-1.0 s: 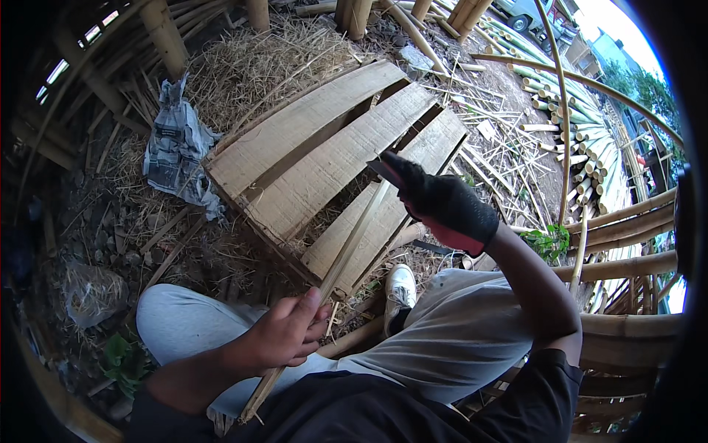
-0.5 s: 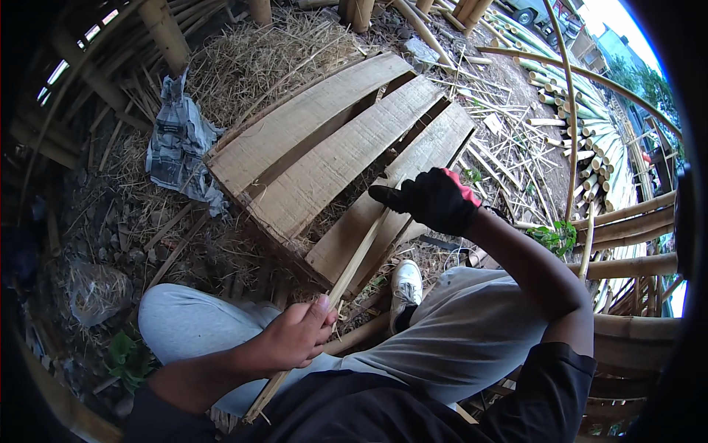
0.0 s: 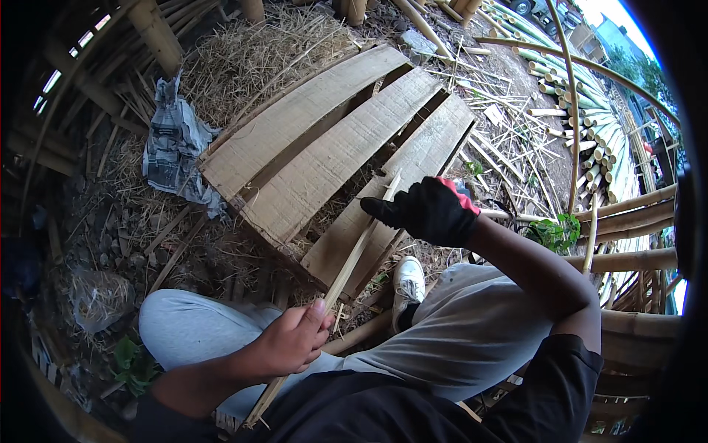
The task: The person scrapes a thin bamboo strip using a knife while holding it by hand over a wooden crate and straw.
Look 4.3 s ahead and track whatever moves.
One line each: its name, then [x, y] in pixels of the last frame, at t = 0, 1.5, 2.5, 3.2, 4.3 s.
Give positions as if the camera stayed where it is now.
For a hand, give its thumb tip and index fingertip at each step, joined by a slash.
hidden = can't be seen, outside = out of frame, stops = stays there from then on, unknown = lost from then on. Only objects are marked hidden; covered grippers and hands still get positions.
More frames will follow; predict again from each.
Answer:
small knife: [383, 210] [407, 154] [467, 119] [422, 122] [424, 131]
right hand: [406, 206]/[368, 198] [423, 164]/[413, 148] [455, 115]/[455, 130] [425, 122]/[419, 130] [433, 133]/[437, 135]

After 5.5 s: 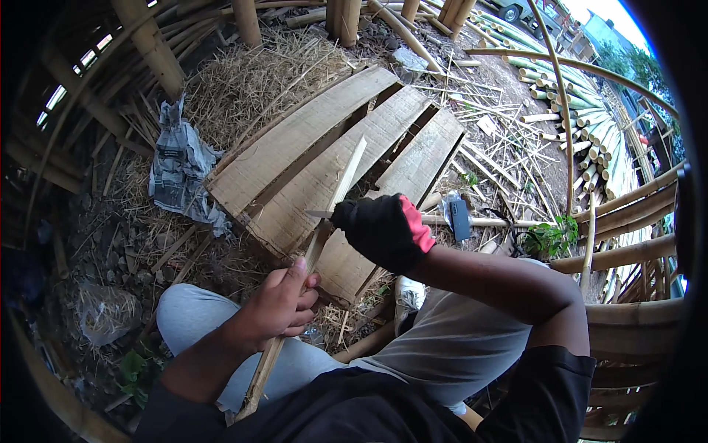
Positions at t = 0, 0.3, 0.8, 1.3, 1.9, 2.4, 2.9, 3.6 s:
thin bamboo strip: [312, 255] [314, 259] [299, 255] hidden hidden [336, 278] [333, 273] [329, 266]
small knife: [330, 215] [326, 221] [439, 141] [367, 212] [373, 210] [367, 208] [379, 188] [378, 166]
left hand: [305, 256]/[314, 286] [307, 259]/[316, 288] [286, 259]/[296, 292] unknown
right hand: [346, 216]/[355, 217] [345, 215]/[350, 215] [451, 144]/[448, 144] [386, 226]/[379, 220] [386, 215]/[384, 213] [386, 215]/[385, 212] [393, 196]/[392, 194] [389, 162]/[393, 163]

